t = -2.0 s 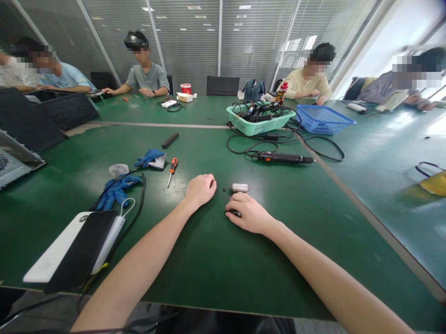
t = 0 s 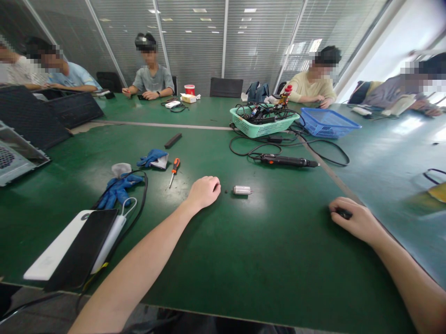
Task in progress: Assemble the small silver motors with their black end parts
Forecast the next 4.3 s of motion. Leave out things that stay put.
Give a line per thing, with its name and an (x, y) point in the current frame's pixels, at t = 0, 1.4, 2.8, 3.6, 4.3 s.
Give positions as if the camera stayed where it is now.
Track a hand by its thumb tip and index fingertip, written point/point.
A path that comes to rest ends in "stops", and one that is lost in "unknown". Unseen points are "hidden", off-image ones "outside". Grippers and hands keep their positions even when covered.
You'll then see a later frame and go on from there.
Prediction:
short silver motor: (345, 214) (354, 220) stops
left hand: (218, 186)/(218, 188) (224, 194)/(224, 191) (223, 197)/(224, 195) (216, 190)/(220, 190) (215, 186)/(217, 187)
right hand: (332, 214)/(334, 214) (232, 196)/(230, 188) (233, 199)/(230, 192) (233, 200)/(230, 192) (231, 194)/(229, 188)

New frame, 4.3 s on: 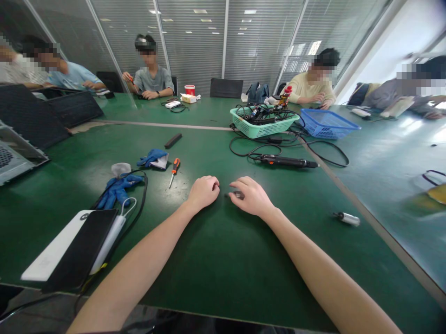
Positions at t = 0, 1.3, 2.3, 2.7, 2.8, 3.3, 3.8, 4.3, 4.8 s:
long silver motor: (239, 194) (318, 193) (319, 194) (320, 194) (320, 194) (320, 195) (319, 194) (319, 194) (328, 202)
small black end part: (226, 195) hidden hidden hidden hidden hidden hidden hidden (315, 198)
right hand: (232, 194)/(230, 188) (307, 192)/(310, 191) (311, 194)/(311, 193) (310, 194)/(310, 193) (310, 194)/(310, 194) (310, 196)/(310, 195) (311, 194)/(311, 195) (311, 193)/(308, 191) (339, 213)/(339, 197)

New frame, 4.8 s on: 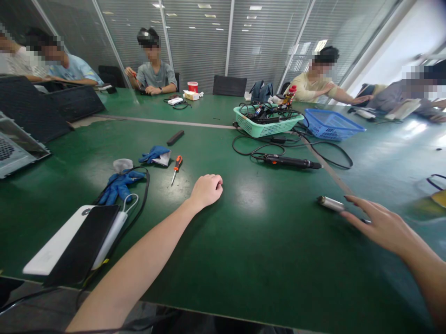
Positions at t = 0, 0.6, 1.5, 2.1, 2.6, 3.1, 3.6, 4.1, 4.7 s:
short silver motor: (367, 222) (329, 218) (266, 211) (248, 210) (247, 210) (248, 211) (246, 204) stops
long silver motor: (332, 204) (303, 201) (245, 196) (246, 188) (245, 188) (247, 183) (247, 183) (241, 177) (242, 188)
small black end part: (318, 199) (291, 195) hidden hidden hidden hidden hidden hidden hidden
left hand: (218, 186)/(221, 187) (219, 186)/(221, 186) (239, 202)/(239, 196) (239, 194)/(240, 186) (238, 195)/(240, 183) (233, 190)/(233, 191) (231, 209)/(232, 205) stops
right hand: (343, 214)/(343, 199) (298, 205)/(294, 191) (266, 219)/(257, 199) (241, 216)/(243, 209) (242, 218)/(241, 206) (244, 215)/(243, 208) (243, 214)/(242, 203) (244, 182)/(240, 174) (246, 195)/(242, 183)

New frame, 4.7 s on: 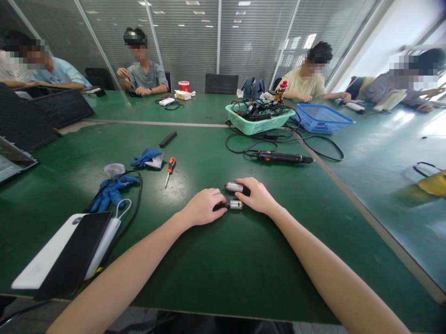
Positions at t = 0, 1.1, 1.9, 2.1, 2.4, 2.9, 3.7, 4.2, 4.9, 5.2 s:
right hand: (238, 194)/(234, 182) (248, 190)/(244, 185) (240, 208)/(235, 200) stops

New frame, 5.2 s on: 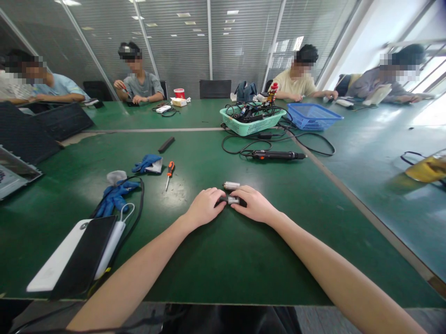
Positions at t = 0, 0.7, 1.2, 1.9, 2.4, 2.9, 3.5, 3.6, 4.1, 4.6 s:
left hand: (225, 204)/(224, 201) (223, 203)/(223, 202) (220, 203)/(221, 203) (220, 205)/(220, 205) (221, 205)/(221, 204) (216, 192)/(217, 192) (220, 184)/(221, 182) stops
right hand: (234, 205)/(230, 198) (233, 206)/(229, 198) (235, 206)/(231, 199) (237, 207)/(232, 200) (235, 206)/(233, 198) (235, 189)/(234, 183) (232, 185)/(230, 178) stops

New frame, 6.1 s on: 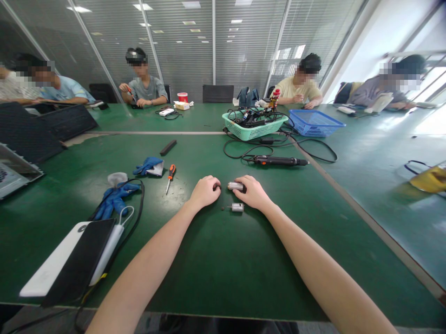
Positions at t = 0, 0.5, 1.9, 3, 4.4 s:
short silver motor: (238, 207) (238, 207) (236, 207) (326, 199) (327, 199)
left hand: (217, 188)/(219, 187) (207, 180)/(204, 187) (210, 183)/(206, 189) stops
right hand: (236, 190)/(234, 183) (248, 178)/(247, 180) (229, 207)/(229, 208) (316, 198)/(319, 199) (319, 197)/(321, 199)

